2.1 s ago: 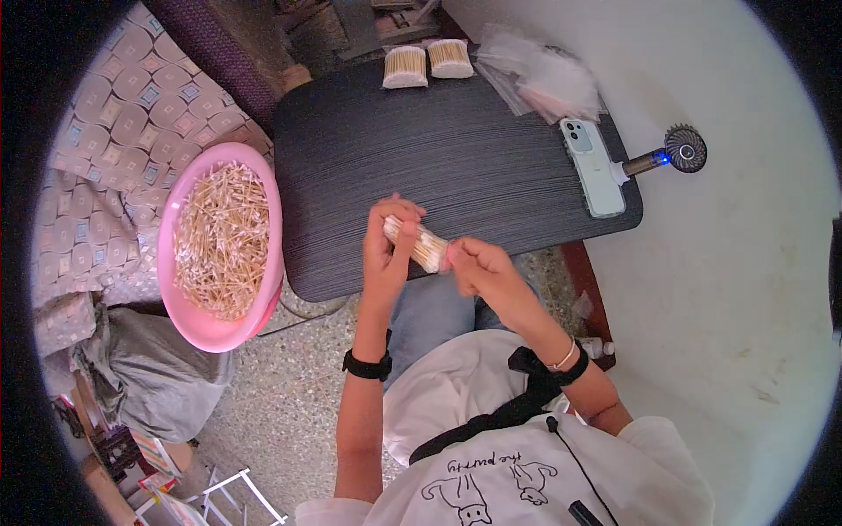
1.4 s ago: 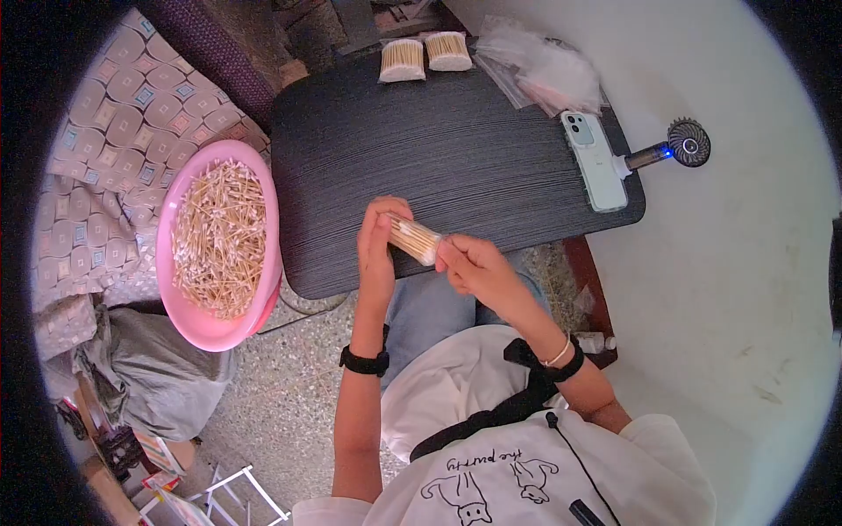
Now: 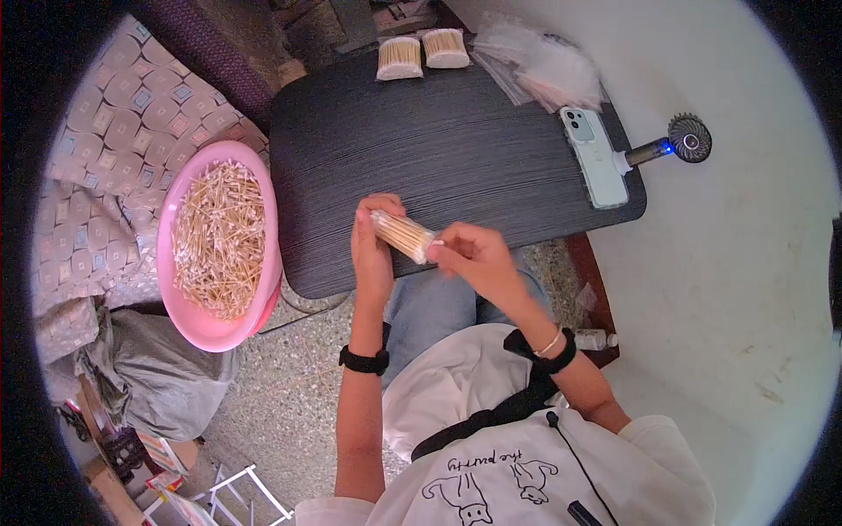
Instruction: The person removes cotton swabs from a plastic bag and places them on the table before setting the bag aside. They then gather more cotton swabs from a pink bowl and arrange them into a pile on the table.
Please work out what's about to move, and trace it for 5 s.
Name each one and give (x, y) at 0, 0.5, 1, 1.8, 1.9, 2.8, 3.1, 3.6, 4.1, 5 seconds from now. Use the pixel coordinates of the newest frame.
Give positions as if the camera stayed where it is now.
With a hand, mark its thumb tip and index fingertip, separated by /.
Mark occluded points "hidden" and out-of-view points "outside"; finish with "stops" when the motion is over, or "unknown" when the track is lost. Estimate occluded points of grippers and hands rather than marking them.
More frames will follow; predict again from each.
clear zip bag of cotton swabs: (403, 237) (397, 246) (405, 229) (428, 211) (426, 208) (414, 225) (418, 227) (420, 226) (414, 228) (415, 221)
left hand: (359, 210)/(392, 213) (358, 206)/(396, 210) (380, 210)/(390, 200) (433, 224)/(410, 181) (428, 221)/(407, 184) (415, 211)/(410, 216) (418, 214)/(419, 217) (402, 208)/(416, 209) (428, 231)/(425, 206) (395, 197)/(408, 189)
right hand: (428, 253)/(435, 253) (415, 270)/(419, 244) (428, 245)/(425, 211) (435, 210)/(436, 160) (446, 196)/(435, 157) (423, 206)/(419, 200) (421, 215)/(424, 204) (427, 202)/(422, 194) (428, 209)/(416, 195) (433, 188)/(428, 181)

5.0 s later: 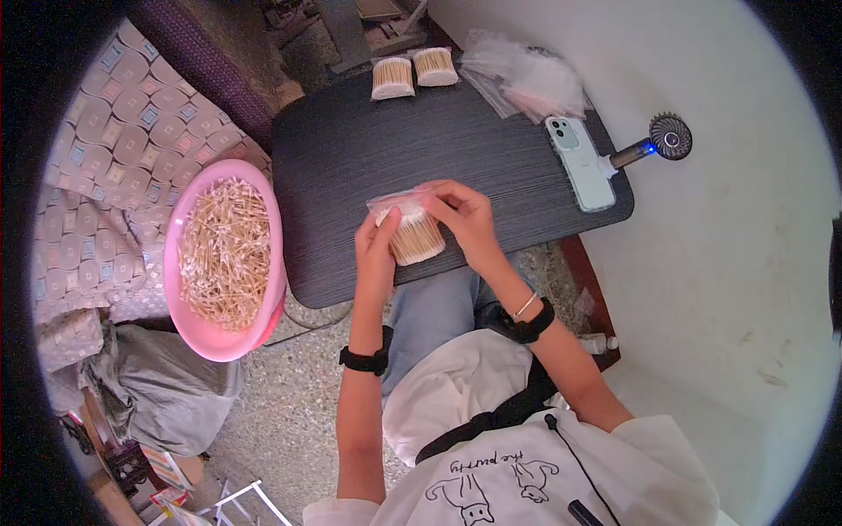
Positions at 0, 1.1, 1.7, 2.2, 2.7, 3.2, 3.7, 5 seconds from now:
clear zip bag of cotton swabs: (412, 230) (408, 219) (426, 199) (427, 193) (434, 194) (434, 196) (434, 196) (418, 212)
left hand: (392, 209)/(404, 202) (396, 210)/(400, 197) (423, 225)/(410, 194) (429, 221)/(420, 201) (425, 235)/(416, 202) (429, 238)/(418, 202) (428, 238)/(418, 201) (397, 213)/(395, 194)
right hand: (427, 199)/(422, 193) (424, 212)/(418, 193) (431, 198)/(423, 196) (434, 194)/(426, 185) (444, 187)/(430, 185) (445, 190)/(431, 183) (444, 189)/(431, 184) (456, 203)/(461, 198)

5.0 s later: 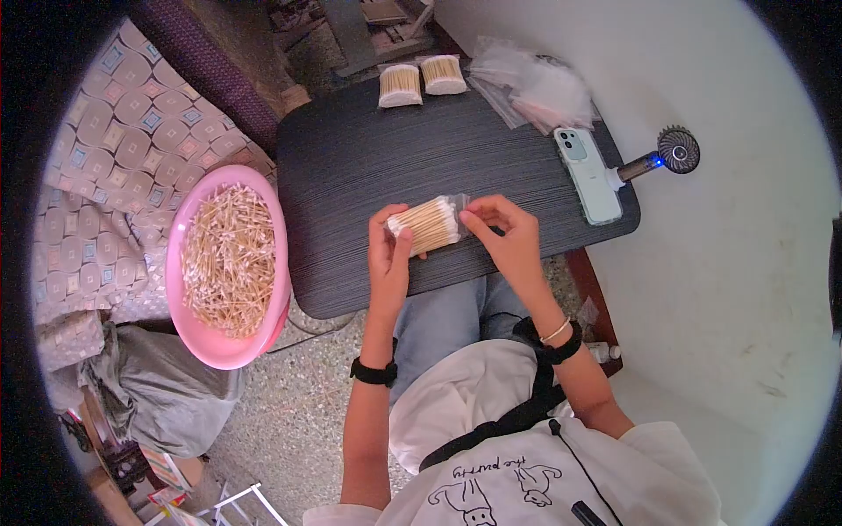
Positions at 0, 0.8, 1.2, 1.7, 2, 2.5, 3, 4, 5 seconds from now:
left hand: (406, 226)/(403, 206) (410, 228)/(404, 211) (420, 229)/(410, 215) (425, 234)/(411, 217) (422, 233)/(409, 217) (421, 230)/(403, 212) (412, 230)/(397, 210) (425, 235)/(424, 213) (398, 204)/(401, 201)
right hand: (464, 217)/(469, 212) (467, 217)/(457, 210) (473, 216)/(465, 217) (468, 226)/(462, 226) (465, 227)/(459, 228) (457, 232)/(455, 215) (453, 236)/(450, 217) (439, 238)/(440, 208) (449, 197)/(446, 195)

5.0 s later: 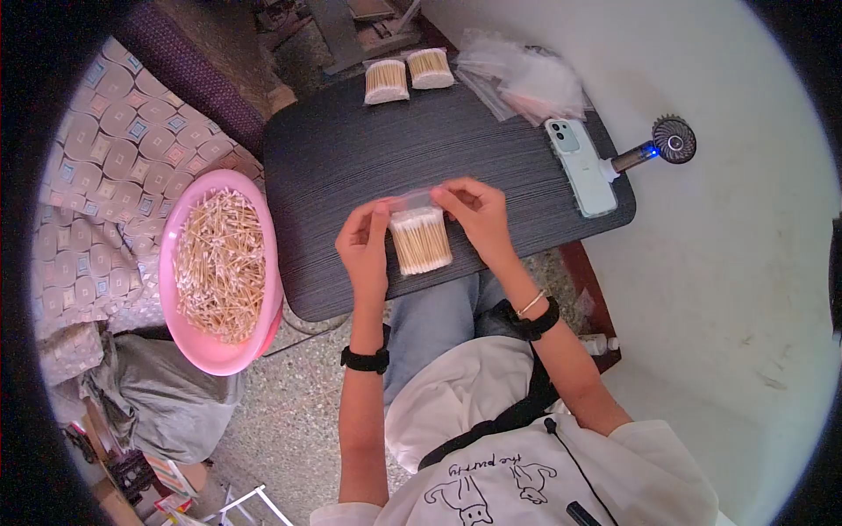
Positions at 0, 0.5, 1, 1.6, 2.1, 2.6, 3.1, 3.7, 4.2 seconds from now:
left hand: (385, 203)/(389, 200) (380, 204)/(384, 201) (388, 208)/(390, 203) (401, 212)/(399, 208) (389, 210)/(387, 207) (409, 216)/(399, 197) (391, 212)/(395, 202) stops
right hand: (437, 194)/(434, 192) (442, 191)/(438, 188) (426, 202)/(424, 200) (415, 210)/(413, 206) (422, 202)/(421, 202) (430, 199)/(425, 186) (416, 219)/(426, 207) (413, 223)/(413, 209) (420, 214)/(415, 185)

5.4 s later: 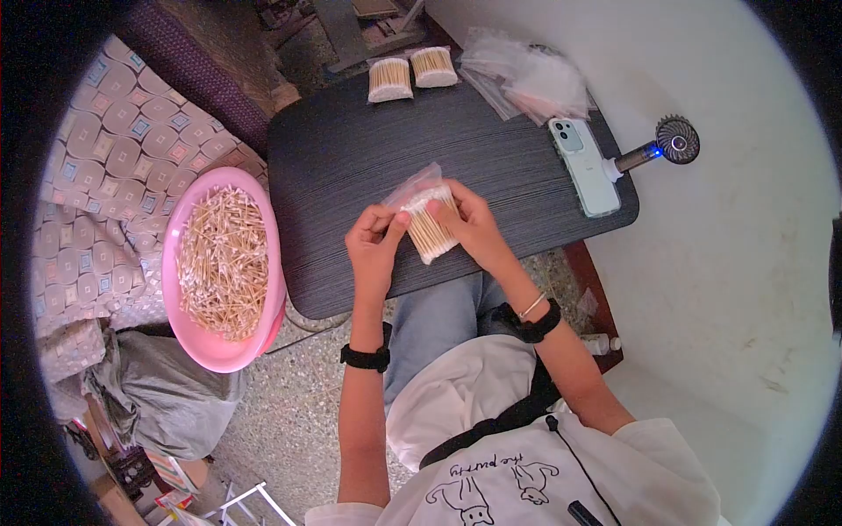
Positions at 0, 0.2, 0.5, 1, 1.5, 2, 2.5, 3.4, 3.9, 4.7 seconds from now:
clear zip bag of cotton swabs: (428, 220) (427, 219) (426, 218) (428, 216) (430, 216) (430, 216) (430, 213) (431, 211) (427, 218) (461, 59)
left hand: (404, 217)/(400, 214) (403, 215)/(401, 209) (405, 215)/(401, 200) (413, 215)/(406, 195) (412, 212)/(408, 199) (404, 214)/(398, 212) (416, 214)/(414, 197) (425, 211)/(417, 203) (408, 208)/(410, 205) (391, 115)/(377, 65)
right hand: (429, 205)/(423, 195) (430, 204)/(423, 195) (423, 209)/(421, 193) (427, 207)/(426, 192) (427, 206)/(426, 192) (426, 206)/(426, 193) (425, 205)/(427, 180) (432, 207)/(436, 199) (440, 204)/(434, 192) (460, 47)/(454, 56)

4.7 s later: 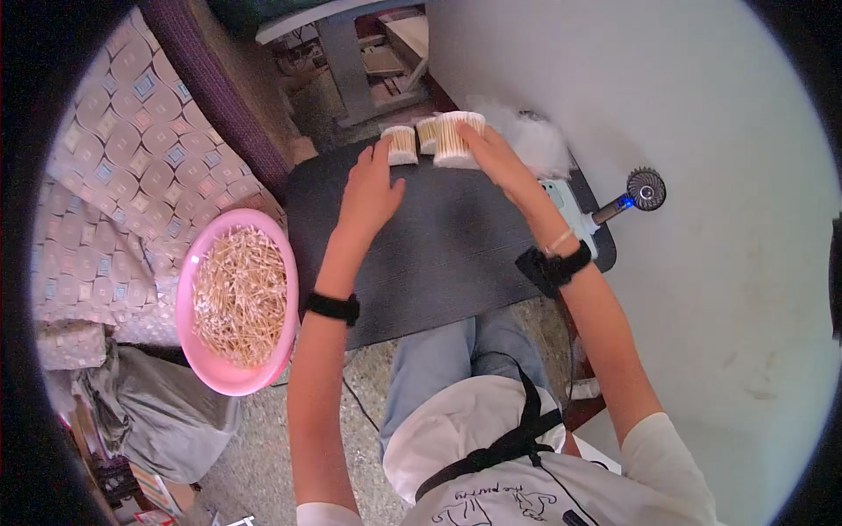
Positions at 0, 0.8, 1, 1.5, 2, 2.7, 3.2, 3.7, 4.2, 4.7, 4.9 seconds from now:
clear zip bag of cotton swabs: (458, 139) (443, 134) (443, 136) (422, 119) (413, 128) stops
empty clear zip bag: hidden hidden hidden hidden hidden hidden (536, 143) (534, 144) (452, 227) (437, 233) (435, 233)
left hand: (400, 180)/(390, 136) (405, 160)/(406, 133) (403, 158)/(403, 133) (410, 159)/(394, 118) (416, 152)/(402, 116) (408, 154)/(393, 115) (400, 256)/(393, 211) (399, 296)/(394, 257) (437, 288)/(420, 261) (429, 268)/(432, 256) (425, 265)/(425, 254)
right hand: (458, 124)/(453, 130) (443, 125)/(443, 118) (445, 127)/(446, 121) (423, 105)/(423, 118) (408, 120)/(429, 112) (417, 107)/(443, 93) (528, 161)/(527, 152) (533, 147)/(535, 147) (466, 256)/(470, 250) (450, 260)/(449, 252) (448, 263)/(445, 249)

